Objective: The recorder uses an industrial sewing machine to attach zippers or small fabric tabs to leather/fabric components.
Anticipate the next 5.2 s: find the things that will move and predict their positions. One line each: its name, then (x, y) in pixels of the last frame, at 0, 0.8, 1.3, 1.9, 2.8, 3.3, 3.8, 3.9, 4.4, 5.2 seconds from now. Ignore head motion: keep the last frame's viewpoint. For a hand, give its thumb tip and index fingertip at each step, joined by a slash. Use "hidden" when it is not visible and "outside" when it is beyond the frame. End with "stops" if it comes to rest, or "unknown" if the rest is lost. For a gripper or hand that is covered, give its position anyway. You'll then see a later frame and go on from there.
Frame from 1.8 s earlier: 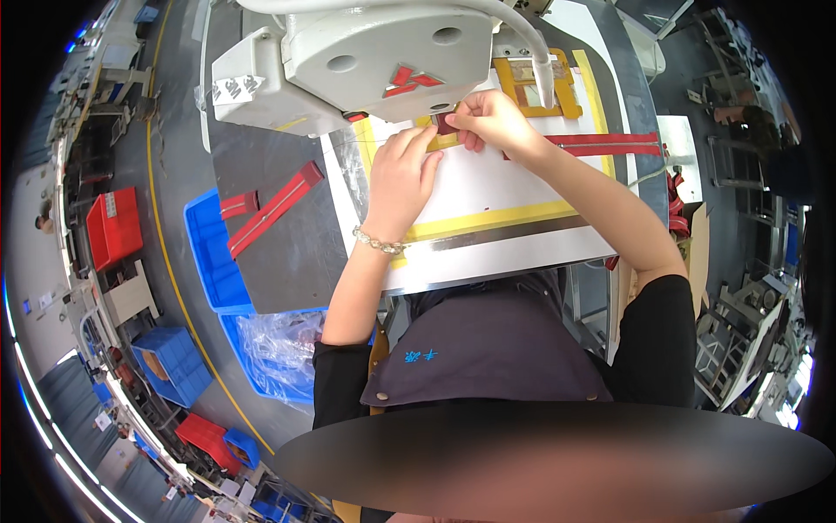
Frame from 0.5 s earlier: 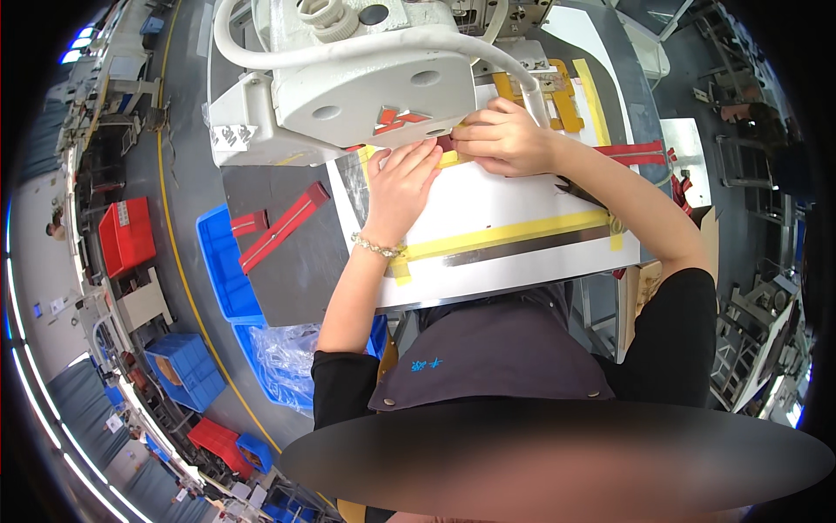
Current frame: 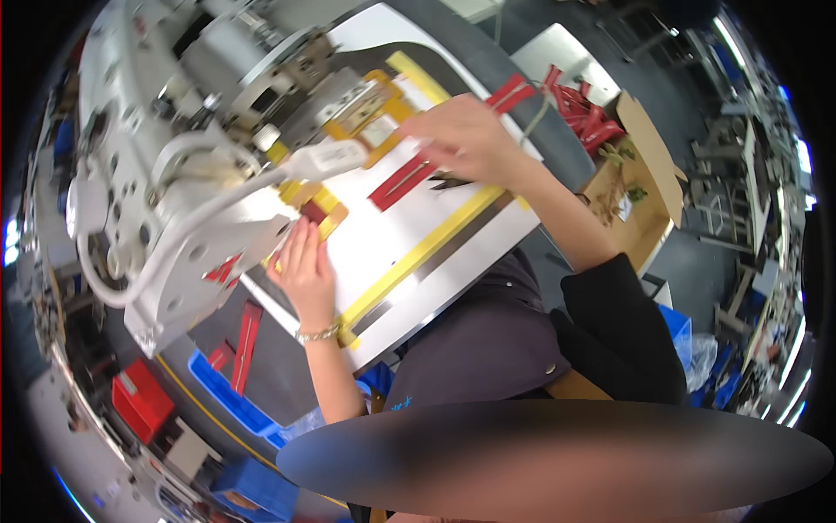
bunch of red zippers: (590, 124) (590, 124) (593, 140) (720, 128) (407, 261) (383, 273) (386, 267) (391, 268) (417, 256) (417, 256)
red zipper: hidden hidden hidden hidden hidden (363, 248) (357, 242) (361, 241) (361, 191) (377, 151)
left hand: (322, 241)/(314, 223) (304, 246)/(295, 226) (304, 246)/(296, 226) (326, 261)/(309, 231) (353, 290)/(349, 272) (347, 296)/(332, 276) (332, 264)/(321, 258) (330, 261)/(322, 256) (337, 247)/(330, 236) (416, 226)/(365, 194)
right hand: (438, 147)/(424, 135) (573, 168)/(566, 140) (590, 155)/(586, 144) (720, 120)/(715, 109) (381, 272)/(352, 240) (405, 237)/(371, 228) (399, 228)/(362, 224) (403, 232)/(365, 226) (430, 144)/(418, 136) (426, 127)/(406, 119)

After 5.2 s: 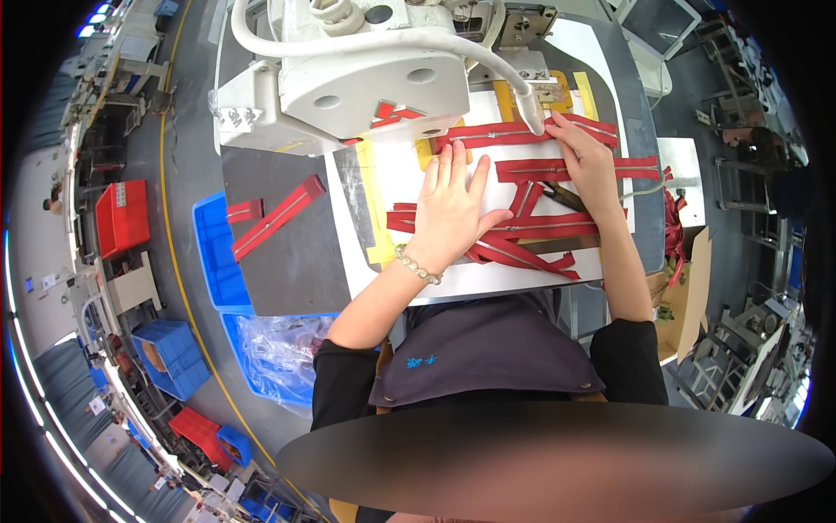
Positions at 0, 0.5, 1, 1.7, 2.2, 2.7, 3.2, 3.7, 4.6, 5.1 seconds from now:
red zipper: (516, 132) (543, 128) (546, 126) hidden hidden hidden hidden hidden (560, 135) (573, 130)
left hand: (508, 212)/(485, 157) (502, 206)/(483, 158) (475, 204)/(470, 172) (495, 226)/(479, 186) (495, 226)/(479, 188) (496, 236)/(484, 205) (508, 219)/(503, 194) (487, 244)/(485, 202) unknown
right hand: (563, 142)/(552, 124) (494, 105)/(482, 91) (499, 138)/(482, 131) (530, 159)/(504, 140) (518, 166)/(505, 145) (523, 155)/(499, 143) (520, 161)/(494, 142) (515, 166)/(494, 144) stops

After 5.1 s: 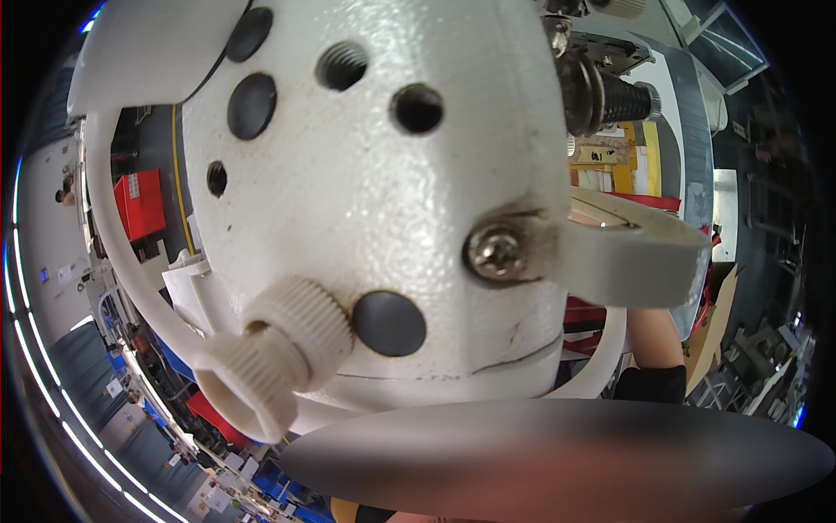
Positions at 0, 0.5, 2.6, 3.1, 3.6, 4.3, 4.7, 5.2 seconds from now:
red zipper: (634, 200) hidden (639, 219) (539, 206) hidden hidden (581, 203) (585, 209)
left hand: (515, 302)/(514, 264) (523, 311)/(518, 257) (520, 283)/(518, 255) (462, 232)/(471, 213) (463, 238)/(474, 225) (471, 233)/(484, 218) (473, 233)/(475, 209) (467, 237)/(471, 215)
right hand: (554, 238)/(537, 210) (567, 232)/(542, 209) (534, 237)/(523, 219) (530, 236)/(512, 214) (525, 237)/(515, 218) (521, 235)/(501, 213) (504, 230)/(495, 206) (502, 233)/(495, 209)

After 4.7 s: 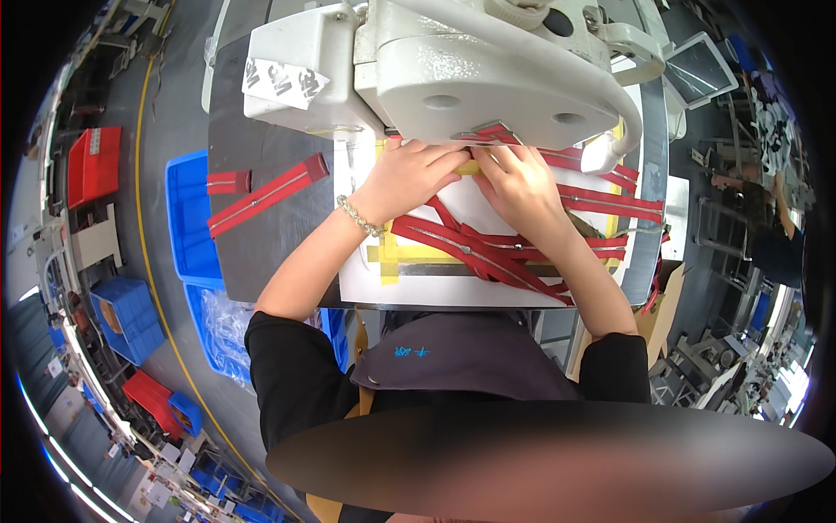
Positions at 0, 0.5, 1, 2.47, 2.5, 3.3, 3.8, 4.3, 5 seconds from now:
left hand: (455, 178)/(460, 156) (450, 180)/(457, 160) (441, 178)/(453, 153) (448, 178)/(466, 157) (450, 176)/(470, 155) (455, 180)/(472, 162) (439, 176)/(446, 150) (445, 177)/(450, 144) (429, 174)/(457, 144)

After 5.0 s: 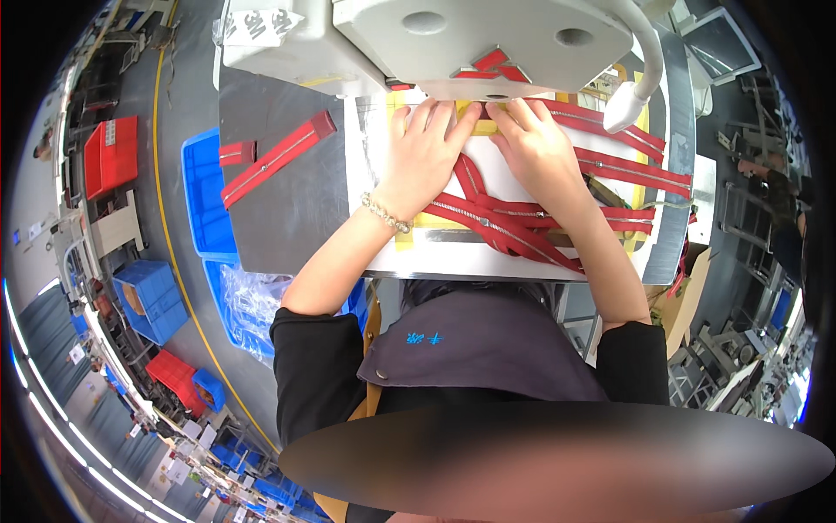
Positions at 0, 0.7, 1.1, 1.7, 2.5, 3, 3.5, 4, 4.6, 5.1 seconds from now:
red zipper: (580, 119) (581, 117) (582, 118) (579, 116) (591, 106) (586, 102) (578, 112) (609, 119) (567, 115) (567, 133)
left hand: (446, 137)/(474, 106) (448, 131)/(474, 106) (448, 132)/(474, 107) (446, 130)/(474, 103) (449, 120)/(440, 87) (454, 120)/(439, 95) (460, 142)/(444, 87) (467, 137)/(440, 89) (471, 141)/(445, 99) (472, 140)/(452, 107)
right hand: (499, 139)/(494, 106) (501, 134)/(496, 108) (502, 134)/(497, 108) (500, 135)/(498, 114) (504, 129)/(509, 113) (503, 127)/(509, 113) (505, 142)/(510, 124) (514, 121)/(520, 103) (525, 92)/(543, 73) (514, 92)/(528, 115)

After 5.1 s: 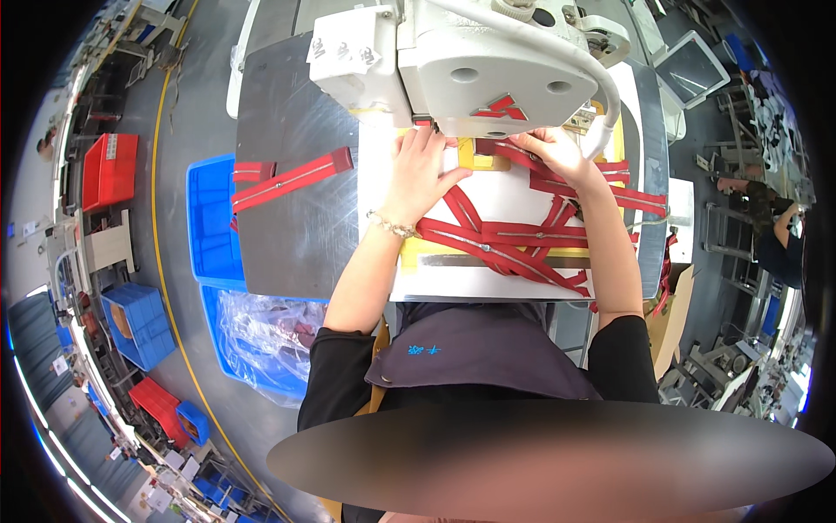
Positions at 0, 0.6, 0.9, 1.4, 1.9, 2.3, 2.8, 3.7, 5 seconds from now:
small dark red leather tab: (485, 146) (483, 146) (508, 185) (526, 210) (481, 207) (480, 200) (479, 197) (477, 183) (416, 162)
red zipper: (551, 166) (578, 177) (588, 189) (572, 206) (493, 248) (486, 245) (488, 242) (490, 226) (411, 243)
red zipper with leather end tab: (293, 179) (293, 179) (293, 187) (317, 195) (325, 197) stops
red zipper with leather end tab: (255, 171) (255, 171) (254, 174) (272, 177) (277, 178) stops
left hand: (468, 175)/(451, 145) (468, 173)/(456, 140) (468, 171)/(455, 143) (478, 180)/(478, 166) (454, 189)/(457, 208) (475, 193)/(448, 206) (474, 190)/(454, 205) (468, 179)/(451, 191) (411, 161)/(399, 141)
right hand: (505, 131)/(517, 151) (487, 145)/(491, 141) (514, 183)/(522, 180) (526, 218)/(536, 221) (481, 217)/(471, 226) (480, 212)/(467, 219) (480, 215)/(469, 225) (490, 243)/(494, 231) (461, 320)/(453, 306)

